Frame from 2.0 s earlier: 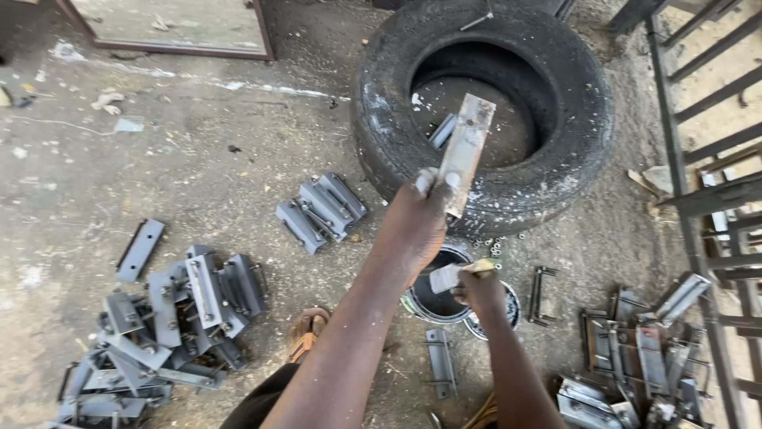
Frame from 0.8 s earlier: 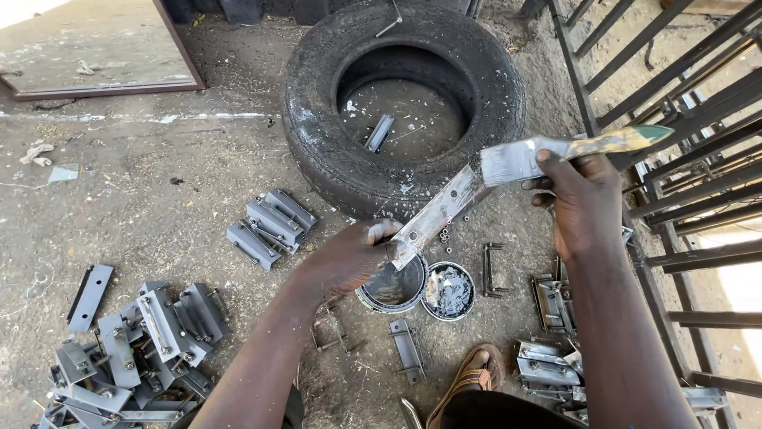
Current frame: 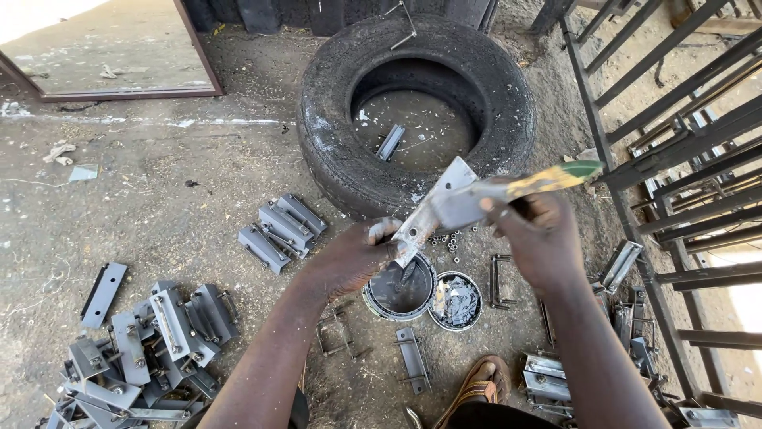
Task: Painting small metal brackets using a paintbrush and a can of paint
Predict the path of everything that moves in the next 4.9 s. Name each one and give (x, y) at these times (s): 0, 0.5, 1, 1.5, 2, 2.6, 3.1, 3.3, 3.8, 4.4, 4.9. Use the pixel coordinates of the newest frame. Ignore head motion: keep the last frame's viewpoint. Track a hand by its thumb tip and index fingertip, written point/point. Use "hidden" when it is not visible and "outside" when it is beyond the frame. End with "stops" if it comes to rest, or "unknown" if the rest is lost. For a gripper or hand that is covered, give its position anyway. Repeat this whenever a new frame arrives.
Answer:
metal angle bracket with holes: (430, 211) (436, 209) (432, 198) (436, 205) (440, 217) (428, 202) (398, 175) (384, 168) (378, 163) (378, 166) (389, 168)
paintbrush with yellow and green handle: (512, 191) (488, 211) (468, 222) (475, 221) (529, 190) (524, 194) (420, 273) (408, 272) (393, 271) (418, 278) (431, 277)
left hand: (390, 246)/(398, 239) (399, 259)/(409, 242) (400, 247)/(408, 234) (407, 247)/(415, 241) (391, 251)/(401, 242) (389, 246)/(392, 229) (376, 218)/(381, 222) (363, 207)/(373, 212) (351, 204)/(359, 200) (353, 202)/(361, 196) (365, 201)/(372, 201)
right hand: (491, 208)/(488, 197) (479, 206)/(479, 197) (460, 227)/(458, 217) (460, 213)/(469, 214) (520, 184)/(526, 181) (503, 199)/(508, 197) (410, 270)/(412, 280) (394, 282)/(400, 276) (387, 278)/(391, 284) (414, 280)/(416, 283) (426, 276)/(429, 279)

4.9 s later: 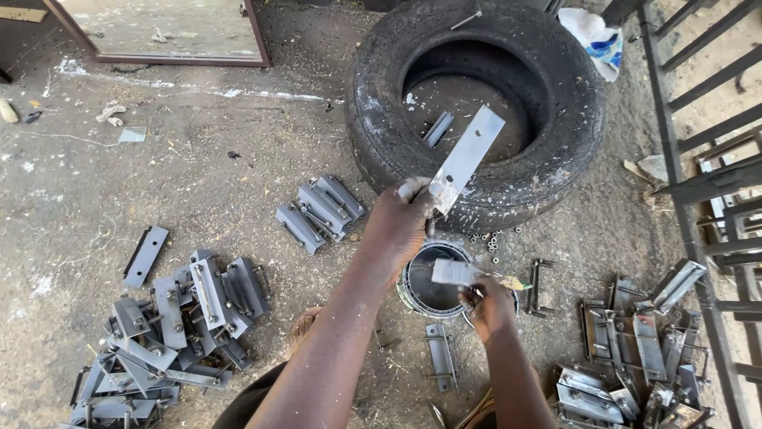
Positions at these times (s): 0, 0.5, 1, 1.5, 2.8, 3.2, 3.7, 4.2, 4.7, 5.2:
metal angle bracket with holes: (466, 160) (471, 200) (443, 226) (472, 223) (477, 221) (475, 218) (475, 226) (477, 201) (477, 202) (488, 207)
paintbrush with yellow and green handle: (480, 278) (576, 213) (525, 223) (561, 218) (624, 217) (614, 215) (568, 209) (564, 223) (514, 254) (608, 218)
left hand: (436, 194)/(439, 193) (428, 207)/(431, 220) (433, 224)/(437, 223) (434, 209)/(438, 207) (421, 213)/(424, 227) (427, 215)/(429, 227) (425, 227)/(437, 215) (422, 215)/(426, 222) (425, 217)/(410, 230) (434, 218)/(414, 232)
right hand: (476, 276)/(478, 280) (575, 206)/(562, 209) (521, 219)/(514, 226) (551, 214)/(552, 217) (605, 210)/(603, 192) (597, 216)/(598, 201) (556, 210)/(549, 199) (552, 224)/(544, 201) (505, 243)/(515, 222) (590, 207)/(596, 190)

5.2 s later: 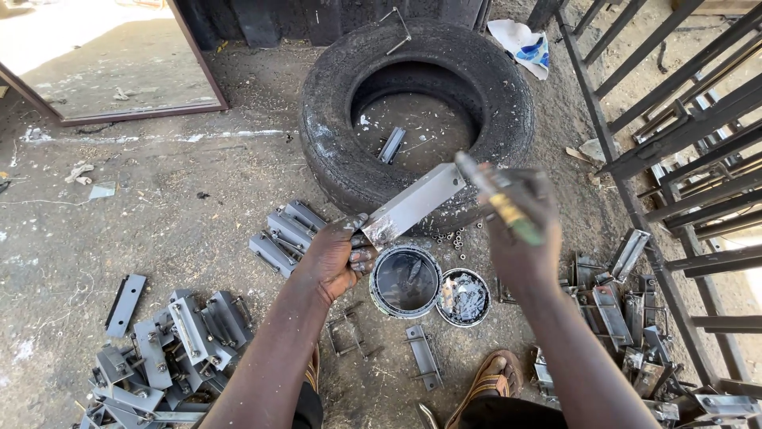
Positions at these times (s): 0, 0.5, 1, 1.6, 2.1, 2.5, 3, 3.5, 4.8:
metal angle bracket with holes: (412, 205) (413, 207) (404, 188) (405, 184) (403, 183) (400, 180) (405, 176) (418, 189) (383, 233)
paintbrush with yellow and green handle: (498, 199) (531, 181) (436, 227) (458, 221) (450, 215) (435, 246) (454, 230) (452, 229) (506, 205)
left hand: (368, 221)/(352, 236) (371, 221)/(359, 234) (352, 238)/(353, 234) (363, 228)/(368, 224) (372, 211)/(377, 207) (364, 223)/(371, 213) (382, 209)/(388, 200) (381, 212)/(386, 211) (347, 256)/(351, 262)
right hand: (483, 192)/(484, 177) (515, 179)/(519, 165) (428, 229)/(427, 215) (442, 218)/(442, 199) (439, 228)/(432, 209) (413, 259)/(410, 237) (441, 239)/(437, 219) (441, 224)/(443, 205) (489, 205)/(484, 184)

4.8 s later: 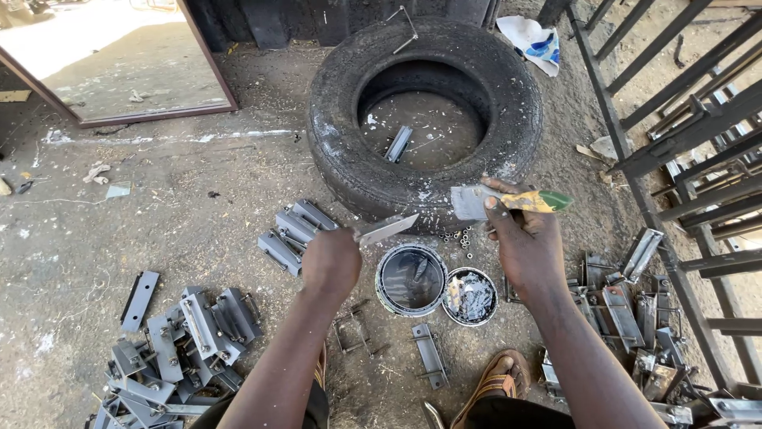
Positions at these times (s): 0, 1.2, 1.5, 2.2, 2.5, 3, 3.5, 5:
metal angle bracket with holes: (387, 230) (363, 233) (372, 204) (345, 181) (345, 185) (365, 193) (378, 201) (410, 215)
paintbrush with yellow and green handle: (508, 201) (528, 192) (502, 200) (415, 272) (411, 266) (434, 280) (476, 222) (486, 211)
left hand: (352, 253)/(356, 259) (318, 233)/(321, 236) (339, 229)/(341, 238) (313, 213)/(325, 222) (317, 217)/(326, 230) (342, 225)/(348, 236) (353, 221)/(354, 230) (375, 220)/(378, 228)
right hand: (491, 201)/(487, 181) (512, 190)/(507, 175) (488, 206)/(484, 190) (409, 280)/(410, 285) (407, 272)/(409, 278) (431, 284)/(433, 295) (475, 220)/(473, 223) (476, 211)/(473, 205)

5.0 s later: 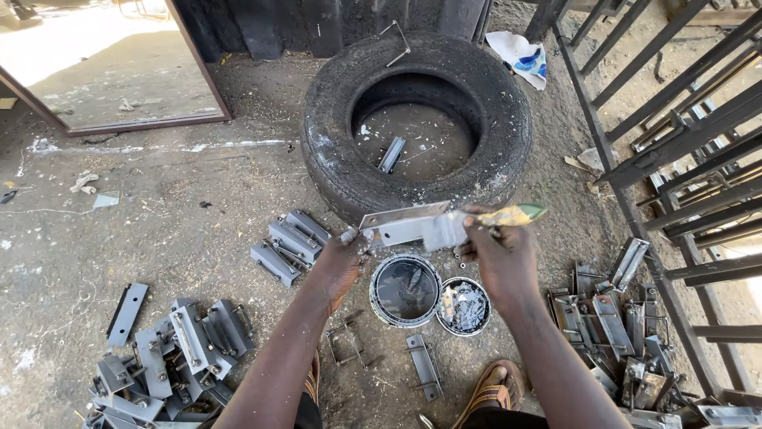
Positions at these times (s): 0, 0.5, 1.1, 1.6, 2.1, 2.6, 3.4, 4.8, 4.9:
metal angle bracket with holes: (405, 225) (393, 254) (396, 258) (389, 262) (388, 256) (392, 258) (389, 249) (400, 257) (402, 263)
paintbrush with yellow and green handle: (480, 222) (477, 244) (471, 256) (423, 264) (469, 244) (431, 243) (453, 229) (427, 242) (423, 242)
left hand: (371, 230)/(374, 238) (352, 257)/(354, 264) (355, 258)/(354, 264) (354, 274)/(360, 285) (352, 263)/(353, 275) (355, 264)/(358, 275) (357, 255)/(362, 263) (357, 253)/(357, 259) (365, 257)/(363, 258)
right hand: (470, 222)/(467, 216) (470, 246)/(471, 257) (470, 250)/(472, 257) (415, 276)/(414, 263) (460, 250)/(457, 251) (427, 252)/(426, 237) (446, 238)/(450, 223) (430, 259)/(424, 245) (423, 261)/(418, 246)

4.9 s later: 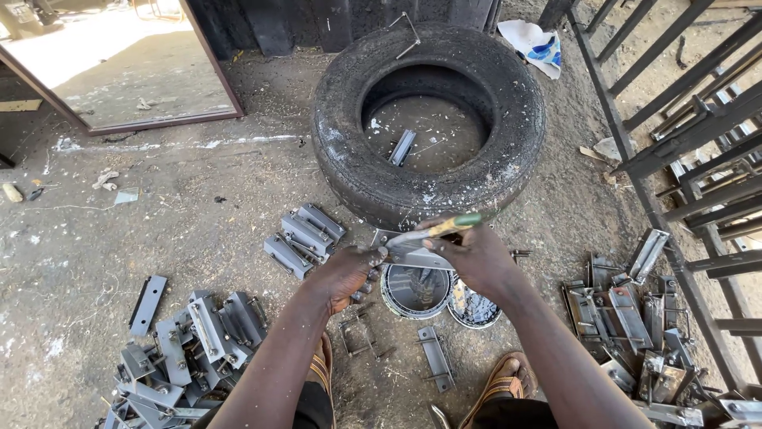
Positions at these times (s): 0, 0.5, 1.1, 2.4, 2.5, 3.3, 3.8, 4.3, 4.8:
metal angle bracket with holes: (413, 254) (405, 247) (367, 221) (400, 233) (392, 231) (392, 225) (381, 226) (396, 237) (395, 215)
paintbrush with yellow and green handle: (433, 231) (433, 219) (423, 220) (439, 209) (420, 216) (421, 205) (441, 194) (437, 203) (455, 200)
left hand: (375, 248)/(374, 249) (385, 252)/(385, 259) (354, 233)/(344, 237) (356, 231)/(362, 245) (357, 232)/(367, 246) (366, 237)/(372, 249) (376, 248)/(363, 245) (375, 240)/(370, 250) (349, 221)/(359, 234)
right hand: (433, 249)/(428, 235) (425, 226)/(419, 211) (416, 227)/(412, 214) (426, 220)/(432, 209) (413, 231)/(417, 224) (408, 218)/(416, 206) (426, 195)/(426, 185) (427, 215)/(428, 204) (449, 216)/(450, 203)

